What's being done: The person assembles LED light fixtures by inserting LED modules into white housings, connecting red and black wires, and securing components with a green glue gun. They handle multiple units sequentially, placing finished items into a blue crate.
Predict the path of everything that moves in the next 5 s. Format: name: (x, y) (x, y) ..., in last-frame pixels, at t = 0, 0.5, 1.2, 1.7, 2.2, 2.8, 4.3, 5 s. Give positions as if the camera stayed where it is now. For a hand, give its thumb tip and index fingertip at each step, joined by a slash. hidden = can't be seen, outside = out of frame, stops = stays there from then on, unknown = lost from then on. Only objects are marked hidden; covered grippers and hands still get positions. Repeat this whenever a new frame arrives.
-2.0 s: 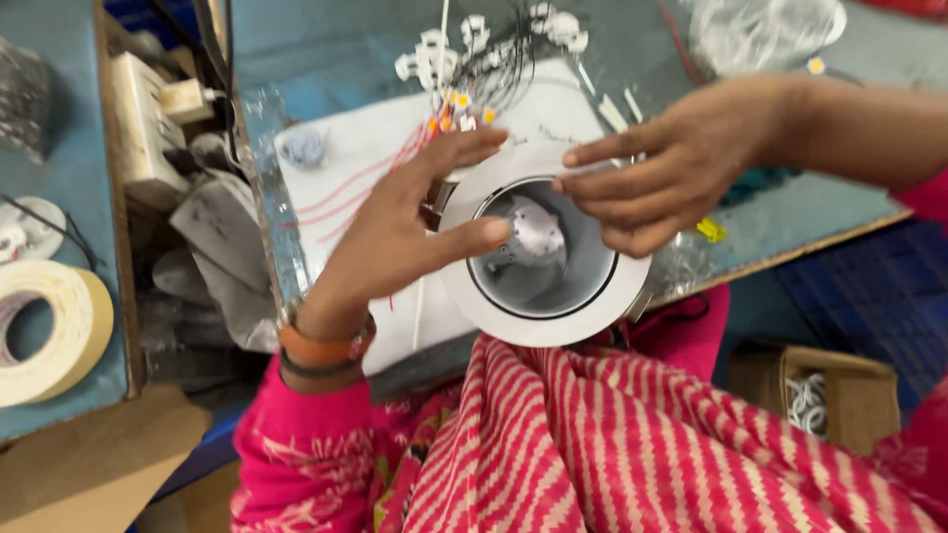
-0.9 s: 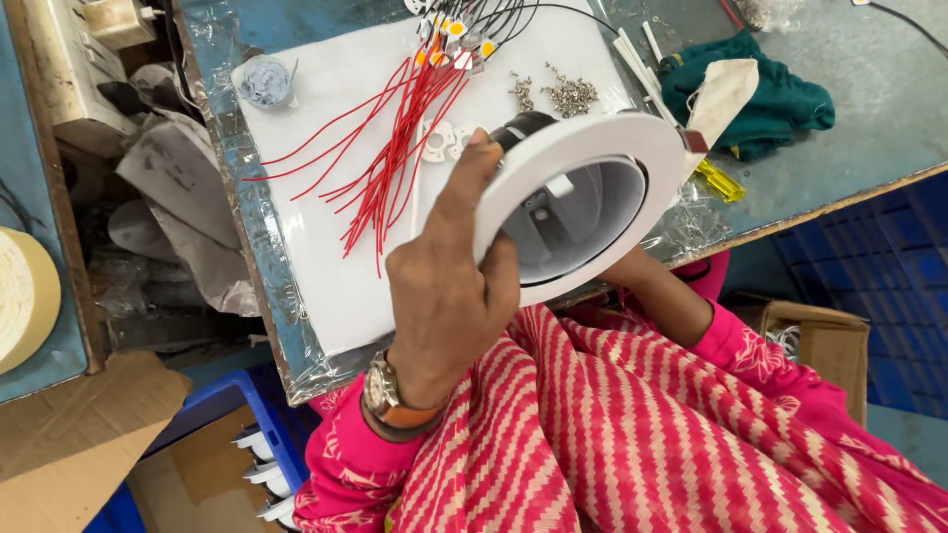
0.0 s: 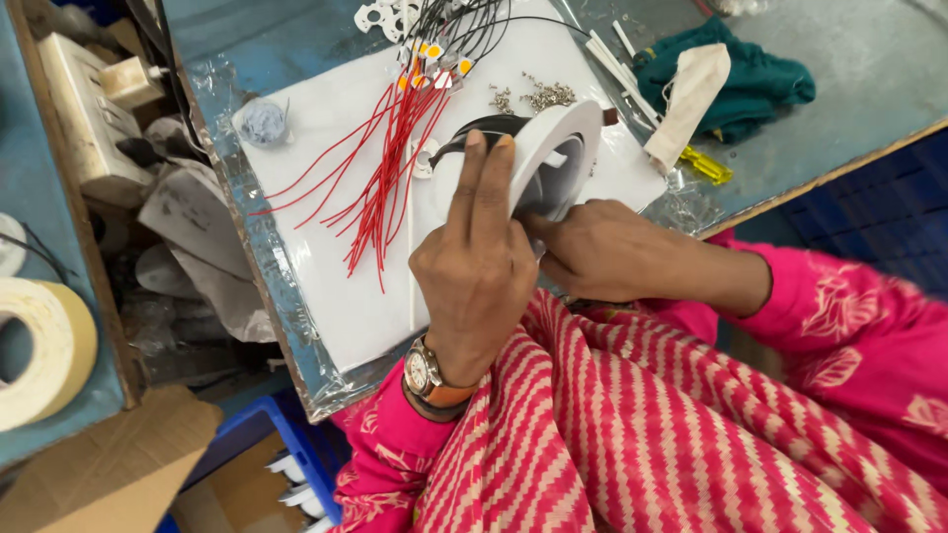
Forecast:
white round downlight housing: (533, 166) (543, 173) (516, 173) (490, 191) (413, 231) (509, 179) (510, 200) (510, 200)
left hand: (494, 215)/(496, 141) (483, 219)/(480, 152) (441, 216)/(435, 166) (440, 243)/(427, 224) (371, 278)/(375, 252) (452, 195)/(436, 112) (423, 99)/(404, 96) (374, 90)/(380, 97)
right hand: (540, 256)/(522, 216) (554, 249)/(513, 202) (601, 200)/(603, 160) (677, 135)/(692, 102) (727, 109)/(723, 103) (529, 242)/(528, 215) (614, 199)/(613, 138) outside

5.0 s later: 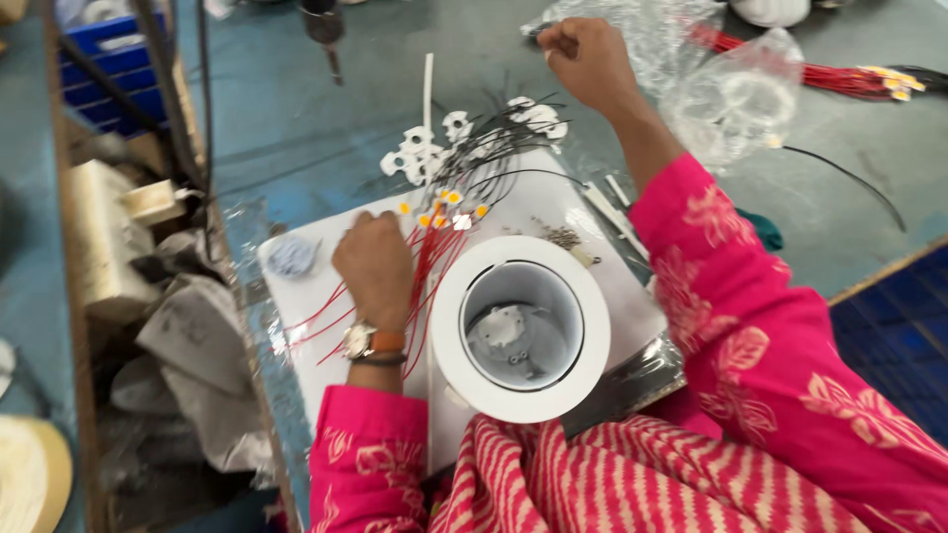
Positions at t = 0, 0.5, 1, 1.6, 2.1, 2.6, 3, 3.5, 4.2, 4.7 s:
LED chip with red and black wires: (404, 209) (396, 189) (292, 233) (456, 265) (377, 296) (345, 294) (349, 291) (315, 283) (333, 281) (335, 280)
white plastic LED holder disc: (550, 124) (557, 117) (601, 97) (442, 217) (365, 300) (330, 309) (333, 309) (296, 301) (317, 297) (322, 293)
left hand: (390, 226)/(395, 232) (387, 198)/(385, 202) (288, 236)/(306, 247) (442, 280)/(449, 267) (365, 309)/(363, 317) (339, 305)/(349, 293) (338, 306)/(351, 298) (302, 294)/(322, 285) (327, 293)/(337, 292) (299, 316)/(296, 301)
right hand: (548, 55)/(538, 42) (557, 132)/(562, 100) (603, 101)/(607, 59) (460, 207)/(442, 209) (408, 287)/(364, 261) (371, 299)/(334, 266) (351, 287)/(344, 262) (310, 290)/(308, 258) (327, 283)/(334, 258) (337, 271)/(337, 254)

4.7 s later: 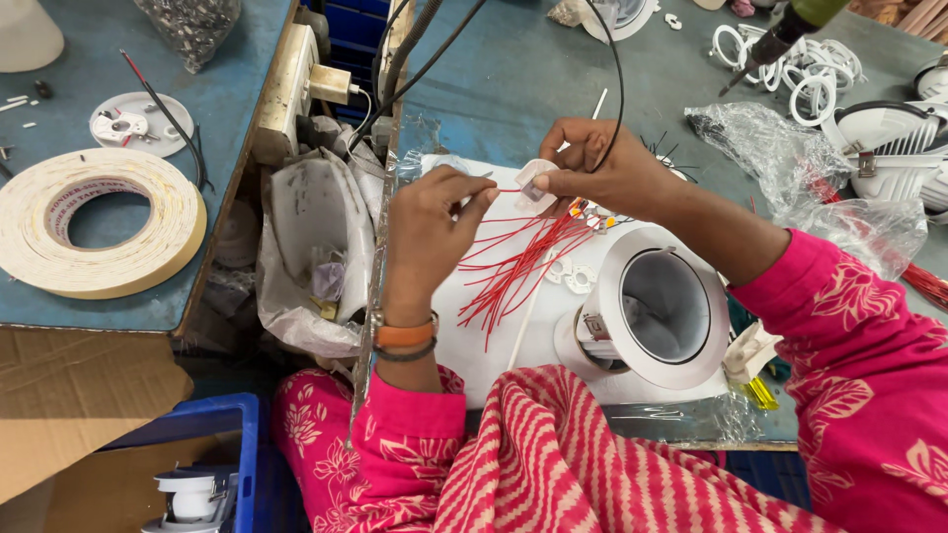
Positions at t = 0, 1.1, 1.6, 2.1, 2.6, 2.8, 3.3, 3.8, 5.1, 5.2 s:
LED chip with red and black wires: (535, 187) (417, 144) (404, 148) (409, 151) stops
white plastic LED holder disc: (536, 184) (416, 144) (402, 146) (407, 150) stops
thin paste applicator stick: (477, 187) (477, 187) (463, 180) (455, 179) (457, 179) (453, 183) (466, 177) (462, 162) (455, 181) (456, 180)
left hand: (493, 195)/(494, 184) (410, 155)/(421, 163) (395, 156)/(407, 166) (400, 158)/(411, 163) (402, 158)/(415, 165) stops
right hand: (542, 180)/(542, 171) (500, 165)/(499, 140) (481, 172)/(478, 170) (467, 166)/(465, 167) (475, 172)/(470, 171) (469, 171)/(462, 170) (476, 174)/(478, 175) (484, 155)/(484, 157) (474, 162)/(462, 166) (478, 167)/(467, 168)

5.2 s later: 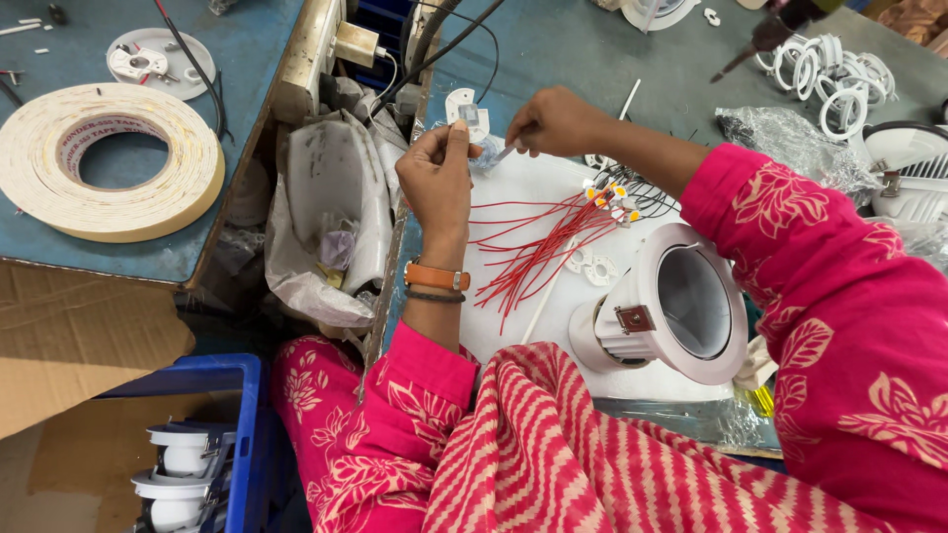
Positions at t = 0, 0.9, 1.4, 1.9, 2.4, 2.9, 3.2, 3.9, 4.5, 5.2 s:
LED chip with red and black wires: (468, 116) (465, 118) (468, 123) (493, 134) (503, 136) (500, 138) (499, 138) (478, 131) (515, 134) (654, 240)
white plastic LED holder disc: (467, 114) (464, 116) (466, 121) (493, 132) (502, 135) (498, 136) (497, 137) (477, 130) (513, 131) (654, 236)
thin paste applicator stick: (504, 152) (514, 137) (529, 134) (520, 109) (516, 127) (516, 138) (518, 141) (504, 157) hidden hidden
left hand: (460, 121)/(470, 131) (458, 127)/(469, 132) (460, 135)/(469, 140) (483, 148)/(492, 151) (492, 147)/(501, 150) (489, 148)/(497, 154) (489, 150)/(498, 154) (470, 142)/(476, 146) (504, 148)/(504, 149) (639, 255)/(635, 253)
right hand: (524, 143)/(512, 143) (536, 135)/(532, 133) (549, 132)/(549, 131) (551, 115)/(545, 107) (546, 135)/(539, 124) (547, 150)/(537, 141) (551, 144)/(542, 139) (519, 155)/(514, 150) (653, 172)/(647, 141) (705, 288)/(716, 250)

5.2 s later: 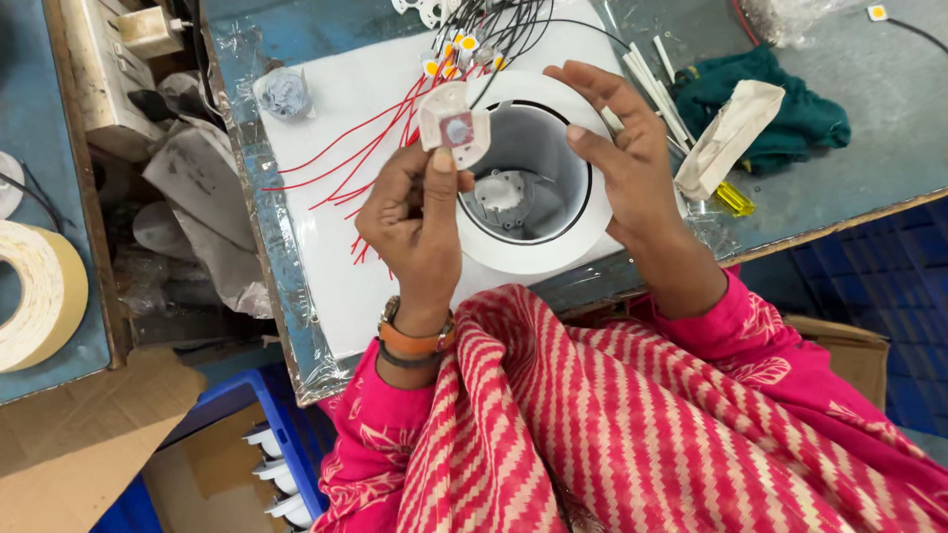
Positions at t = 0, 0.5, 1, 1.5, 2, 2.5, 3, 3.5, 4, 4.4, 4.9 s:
LED chip with red and black wires: (458, 130) (468, 127) (521, 162) (519, 157) (520, 201) (515, 202) (511, 203) (507, 204) (513, 201) stops
white plastic LED holder disc: (455, 126) (465, 124) (521, 155) (519, 151) (525, 201) hidden hidden hidden (516, 201) stops
left hand: (444, 162)/(449, 156) (453, 150)/(455, 148) (499, 173)/(498, 166) (496, 172)/(498, 164) (492, 214)/(481, 215) (571, 303)/(475, 245) (564, 304)/(479, 230) (563, 305)/(504, 224) (572, 299)/(506, 234) (564, 291)/(516, 217) (559, 284)/(516, 211)
right hand: (566, 140)/(569, 75) (572, 163)/(578, 94) (572, 158)/(563, 97) (554, 155)/(531, 131) (564, 186)/(537, 194) (551, 195)/(541, 189) (550, 197)/(543, 192) (550, 200)/(549, 195) (553, 203)/(553, 199) (744, 157)/(748, 148) (693, 225)/(687, 207)

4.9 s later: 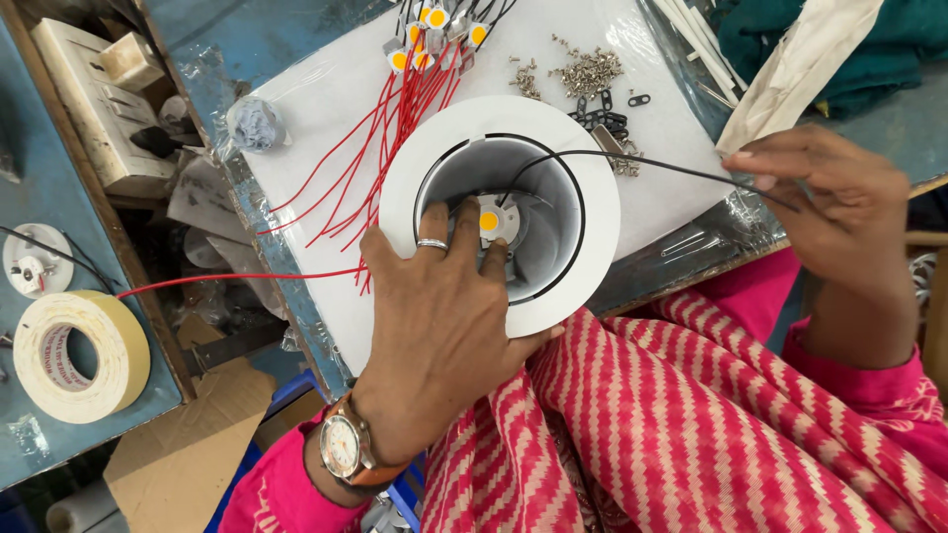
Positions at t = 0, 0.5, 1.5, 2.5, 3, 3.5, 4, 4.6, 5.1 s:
left hand: (558, 326)/(495, 235) (556, 318)/(494, 243) (564, 316)/(492, 249) (558, 328)/(507, 236) (567, 329)/(510, 245) (572, 320)/(506, 247) (573, 311)/(501, 249) (571, 310)/(487, 261) (573, 324)/(517, 239)
right hand: (761, 181)/(747, 168) (747, 179)/(734, 160) (719, 191)/(696, 168) (670, 133)/(670, 122) (644, 75)/(641, 70) (658, 90)/(646, 78) (650, 159)/(655, 153) (652, 151)/(653, 139) (613, 34)/(615, 30)

